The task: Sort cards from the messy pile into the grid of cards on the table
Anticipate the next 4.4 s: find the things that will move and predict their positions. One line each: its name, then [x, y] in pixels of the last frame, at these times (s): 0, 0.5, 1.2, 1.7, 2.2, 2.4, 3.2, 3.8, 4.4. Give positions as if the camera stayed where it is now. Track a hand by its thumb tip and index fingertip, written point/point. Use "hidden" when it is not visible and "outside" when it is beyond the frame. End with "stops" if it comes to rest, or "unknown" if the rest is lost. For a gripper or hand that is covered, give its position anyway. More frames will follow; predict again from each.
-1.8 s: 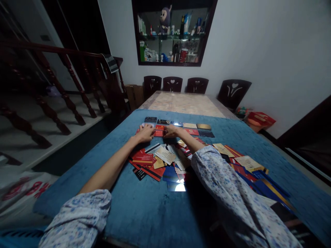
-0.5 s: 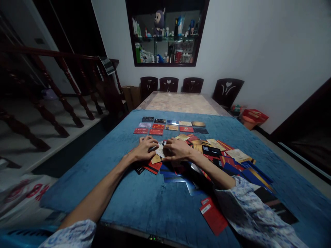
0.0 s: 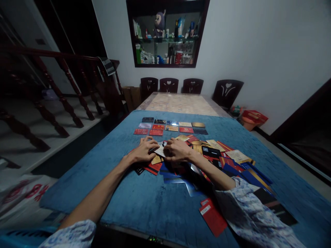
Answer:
black card with gold lettering and pale back: [161, 150] [162, 145] [162, 144] [160, 143] [161, 142] [161, 142] [161, 141] [162, 136] [162, 125]
left hand: [155, 153]/[160, 150] [153, 149]/[160, 148] [153, 145]/[159, 142] [153, 146]/[159, 139] [153, 146]/[157, 137] [154, 148]/[158, 137] [155, 146]/[159, 137] [155, 140]/[160, 134] [155, 131]/[160, 125]
right hand: [166, 159]/[166, 153] [171, 152]/[168, 151] [169, 144]/[165, 140] [169, 144]/[163, 139] [169, 147]/[163, 137] [168, 148]/[164, 137] [169, 148]/[167, 139] [170, 142]/[169, 135] [167, 132]/[167, 126]

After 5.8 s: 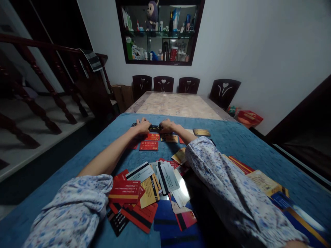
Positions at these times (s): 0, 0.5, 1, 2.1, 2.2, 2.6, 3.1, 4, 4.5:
black card with gold lettering and gold back: [180, 156] [180, 156] [180, 156] [180, 156] [180, 156] [181, 159] [182, 157] [188, 158] [182, 152]
left hand: [146, 132]/[151, 130] [147, 133]/[151, 131] [147, 132]/[153, 127] [165, 150]/[171, 146] [167, 152]/[173, 148] [182, 160]/[179, 160] [183, 163]/[179, 165] [183, 161]/[180, 166] [174, 153]/[178, 153]
right hand: [161, 133]/[161, 129] [161, 133]/[161, 130] [161, 133]/[160, 128] [183, 143]/[178, 141] [186, 145]/[180, 143] [187, 157]/[180, 152] [189, 160]/[181, 155] [196, 158]/[186, 155] [192, 151]/[185, 150]

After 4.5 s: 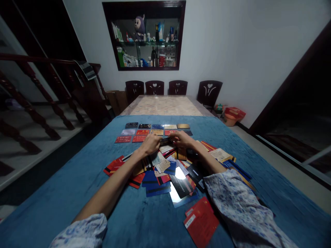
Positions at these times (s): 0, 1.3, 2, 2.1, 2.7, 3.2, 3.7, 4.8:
black card with gold lettering and gold back: [165, 141] [164, 140] [164, 139] [164, 139] [161, 137] [153, 130] [147, 126] [145, 126]
left hand: [158, 142]/[162, 142] [155, 144]/[161, 136] [156, 145]/[160, 136] [157, 145]/[160, 136] [154, 142]/[159, 136] [146, 136]/[152, 131] [141, 130]/[145, 126] [138, 129]/[144, 128]
right hand: [173, 140]/[168, 140] [170, 140]/[165, 135] [169, 145]/[165, 135] [169, 145]/[165, 135] [167, 142]/[165, 135] [159, 136]/[159, 131] [151, 130]/[152, 126] [149, 130]/[150, 126]

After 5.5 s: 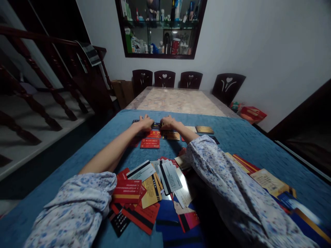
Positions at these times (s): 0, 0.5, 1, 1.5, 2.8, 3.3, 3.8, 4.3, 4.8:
silver card with black stripe: [169, 176] [169, 176] [169, 176] [169, 176] [166, 168] [166, 167] [168, 165] [169, 163] [167, 162]
left hand: [148, 130]/[152, 127] [147, 130]/[152, 127] [152, 137]/[158, 132] [158, 155]/[166, 150] [160, 174]/[168, 167] [159, 174]/[167, 165] [160, 167]/[167, 164] [158, 163]/[165, 159] [154, 164]/[164, 154]
right hand: [161, 129]/[161, 126] [161, 130]/[161, 126] [164, 130]/[162, 130] [172, 145]/[170, 146] [171, 184]/[169, 167] [172, 179]/[169, 164] [177, 173]/[171, 164] [181, 163]/[173, 159] [180, 161]/[170, 152]

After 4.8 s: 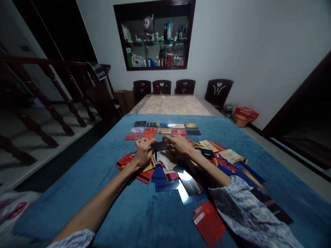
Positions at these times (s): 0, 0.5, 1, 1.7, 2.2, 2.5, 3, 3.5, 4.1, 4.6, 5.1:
silver card with black stripe: [160, 146] [161, 146] [160, 146] [160, 146] [160, 146] [159, 145] [158, 146] [156, 144] [143, 136] [137, 129] [136, 129]
left hand: [151, 148]/[158, 142] [153, 150]/[158, 143] [153, 150]/[157, 142] [153, 152]/[157, 143] [153, 153]/[156, 143] [156, 152]/[156, 142] [154, 152]/[156, 143] [150, 151]/[154, 141] [137, 141]/[143, 135] [132, 134]/[136, 129] [131, 133]/[134, 131]
right hand: [169, 145]/[162, 140] [168, 147]/[163, 141] [169, 149]/[163, 141] [169, 150]/[164, 142] [169, 151]/[164, 142] [164, 151]/[164, 144] [163, 152]/[164, 144] [165, 149]/[162, 141] [151, 140]/[152, 135] [143, 134]/[144, 131] [141, 133]/[142, 131]

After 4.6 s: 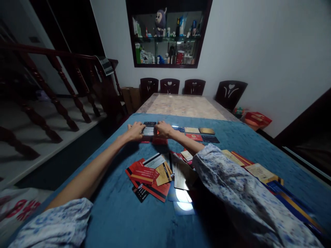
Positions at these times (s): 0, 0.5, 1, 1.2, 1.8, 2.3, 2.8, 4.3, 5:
silver card with black stripe: [154, 161] [154, 161] [154, 161] [154, 161] [154, 161] [154, 161] [154, 161] [158, 157] [157, 150]
left hand: [141, 136]/[146, 130] [139, 134]/[143, 132] [139, 135]/[143, 134] [139, 134]/[143, 134] [138, 134]/[142, 134] [140, 136]/[143, 134] [145, 144]/[150, 143] [154, 158]/[156, 159] [147, 152]/[155, 146]
right hand: [154, 137]/[156, 133] [151, 135]/[152, 132] [152, 135]/[152, 131] [152, 134]/[152, 131] [152, 134]/[151, 133] [155, 140]/[153, 137] [159, 157]/[153, 151] [163, 157]/[163, 155] [166, 146]/[161, 145]

